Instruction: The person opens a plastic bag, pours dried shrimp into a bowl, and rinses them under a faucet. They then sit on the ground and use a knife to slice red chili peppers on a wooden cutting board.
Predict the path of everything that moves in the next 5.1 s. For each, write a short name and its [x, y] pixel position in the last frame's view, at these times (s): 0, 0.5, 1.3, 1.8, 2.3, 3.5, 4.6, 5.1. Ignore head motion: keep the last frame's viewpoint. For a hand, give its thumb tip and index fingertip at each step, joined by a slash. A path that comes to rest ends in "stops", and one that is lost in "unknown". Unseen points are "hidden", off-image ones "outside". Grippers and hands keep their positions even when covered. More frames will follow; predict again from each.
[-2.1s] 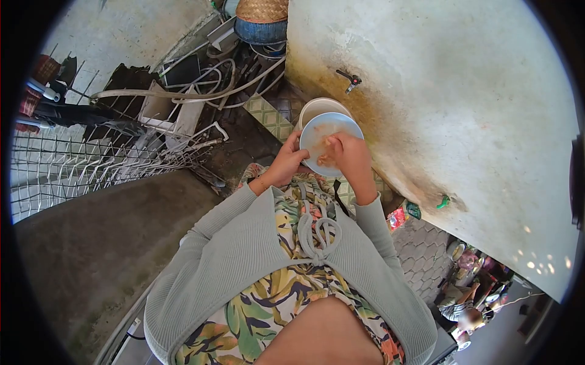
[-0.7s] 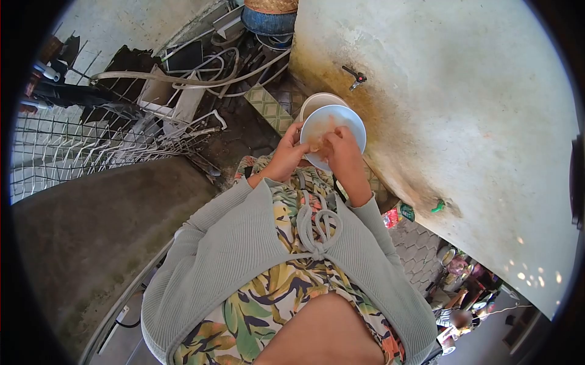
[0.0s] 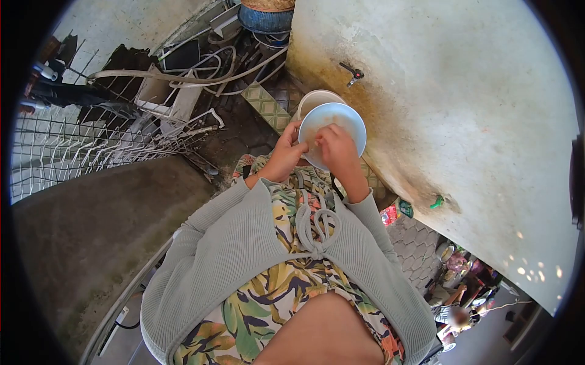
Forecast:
light blue bowl: [332, 136] [327, 139] [331, 143] [332, 147] stops
dried shrimp: [320, 142] [312, 145] [317, 146] [320, 151] [316, 150] [329, 151] stops
left hand: [307, 148]/[308, 125] [303, 152]/[304, 129] [307, 153]/[308, 131] [308, 155]/[309, 134] [309, 156]/[312, 134] stops
right hand: [321, 141]/[319, 136] [319, 146]/[318, 137] [319, 153]/[319, 144] [330, 160]/[327, 149] [315, 149]/[313, 139] [341, 145]/[338, 131] [341, 137]/[343, 137] [334, 164]/[337, 161]

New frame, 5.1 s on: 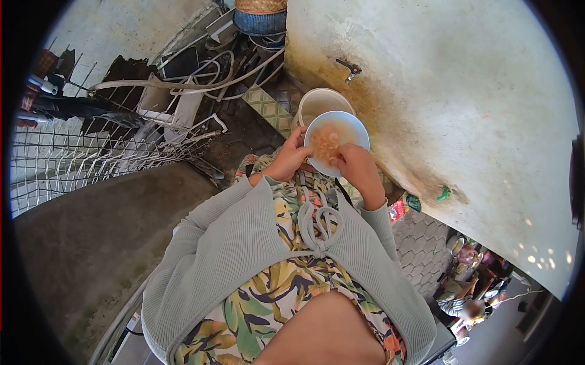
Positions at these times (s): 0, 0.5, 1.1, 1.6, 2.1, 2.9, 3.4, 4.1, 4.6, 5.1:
light blue bowl: [336, 143] [338, 148] [336, 148] [336, 148] [336, 146] [337, 147] [337, 148] [331, 138] [334, 137] [351, 144]
dried shrimp: [328, 145] [326, 146] [320, 145] [330, 155] [328, 148] [325, 149] [328, 150] [319, 143] [328, 142] [344, 148]
left hand: [314, 151]/[315, 131] [313, 156]/[315, 136] [312, 156]/[314, 136] [313, 156]/[315, 134] [312, 154]/[314, 135] [312, 155]/[314, 135] [313, 153]/[315, 135] [307, 148]/[308, 126] [312, 147]/[313, 126] [331, 149]/[333, 132]
right hand: [336, 160]/[340, 156] [324, 143]/[331, 137] [318, 143]/[320, 137] [344, 150]/[341, 136] [340, 147]/[337, 135] [337, 154]/[335, 135] [342, 145]/[340, 128] [328, 146]/[327, 131] [342, 135]/[340, 118] [363, 146]/[367, 141]

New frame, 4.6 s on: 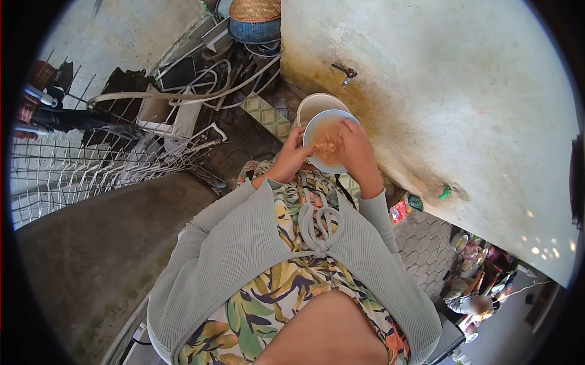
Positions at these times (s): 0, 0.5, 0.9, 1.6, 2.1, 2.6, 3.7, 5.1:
light blue bowl: [333, 141] [350, 148] [377, 161] [396, 153] [404, 145] [405, 146] [406, 150] [411, 148]
dried shrimp: [327, 147] [343, 152] [370, 159] [392, 151] [397, 140] [398, 139] [403, 153] [403, 147]
left hand: [312, 152]/[312, 131] [331, 153]/[332, 136] [361, 161]/[363, 147] [386, 153]/[388, 139] [394, 146]/[397, 132] [397, 146]/[399, 132] [397, 148]/[401, 134] [400, 150]/[407, 135]
right hand: [341, 139]/[338, 123] [362, 149]/[365, 143] [363, 161]/[380, 157] [395, 153]/[401, 150] [392, 140]/[401, 140] [391, 142]/[403, 141] [409, 150]/[413, 144] [400, 147]/[408, 146]

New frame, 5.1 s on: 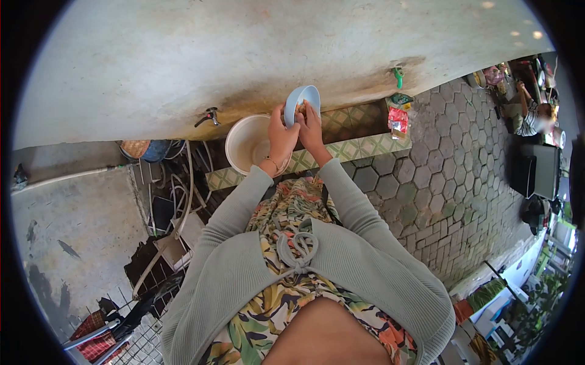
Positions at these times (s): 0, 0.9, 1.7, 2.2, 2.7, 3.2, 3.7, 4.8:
light blue bowl: [303, 107] [294, 106] [238, 152] [225, 135] [222, 130] [223, 130] [222, 130] [223, 177]
dried shrimp: [302, 109] hidden [245, 149] [232, 134] [227, 131] [227, 130] [226, 130] [217, 189]
left hand: [294, 123]/[285, 104] [290, 119]/[281, 103] [235, 167]/[231, 160] [226, 148]/[221, 144] [223, 144]/[217, 140] [224, 143]/[218, 140] [223, 143]/[218, 140] [223, 197]/[215, 187]
right hand: [299, 114]/[307, 100] [289, 117]/[293, 102] [228, 131]/[225, 124] [203, 129]/[199, 127] [203, 131]/[202, 132] [202, 130]/[200, 132] [202, 129]/[200, 130] [218, 186]/[212, 183]

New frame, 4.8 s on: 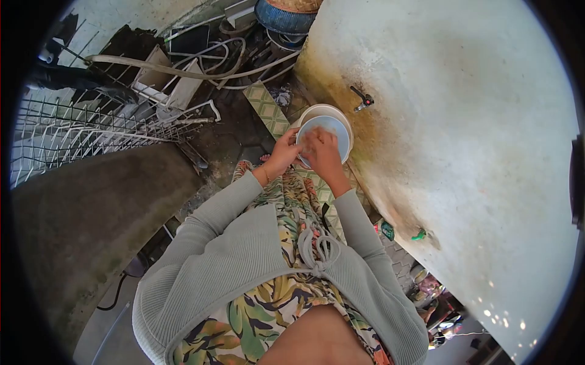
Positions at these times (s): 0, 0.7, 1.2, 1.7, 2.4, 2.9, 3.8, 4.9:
light blue bowl: [323, 141] [327, 160] [330, 166] [332, 167] [336, 170] [335, 171] [368, 191] [397, 198]
dried shrimp: [312, 141] [316, 164] [316, 172] [317, 175] [326, 175] [327, 184] [356, 191] [387, 197]
left hand: [301, 149]/[302, 131] [303, 166]/[307, 144] [308, 171]/[310, 150] [307, 172]/[313, 149] [312, 172]/[319, 149] [310, 174]/[319, 149] [355, 188]/[364, 169] [390, 195]/[397, 182]
right hand: [316, 142]/[316, 134] [322, 175]/[320, 162] [326, 179]/[328, 165] [320, 174]/[319, 166] [335, 172]/[337, 158] [333, 181]/[330, 173] [353, 195]/[367, 187] [385, 196]/[392, 195]

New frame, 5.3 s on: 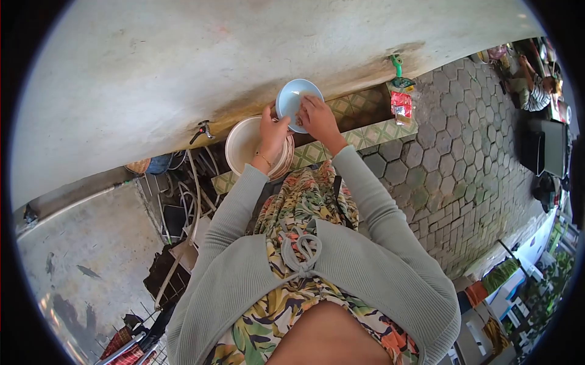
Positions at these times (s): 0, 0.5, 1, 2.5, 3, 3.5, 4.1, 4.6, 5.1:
light blue bowl: [300, 105] [298, 108] [299, 108] [299, 111] [296, 117] [289, 148] [365, 208] [441, 184] [497, 174]
dried shrimp: [301, 118] [300, 120] [298, 122] [288, 123] hidden hidden hidden [450, 200] [499, 181]
left hand: [289, 119]/[279, 102] [287, 121]/[278, 105] [288, 122]/[278, 104] [290, 122]/[279, 101] [288, 129]/[279, 106] [278, 164]/[269, 142] [344, 213]/[346, 199] [430, 191]/[429, 172] [493, 170]/[494, 157]
right hand: [302, 113]/[304, 100] [301, 116]/[301, 104] [298, 123]/[299, 108] [292, 126]/[293, 109] [288, 134]/[290, 114] [285, 163]/[287, 146] [358, 209]/[363, 204] [454, 196]/[459, 189] [504, 179]/[505, 177]

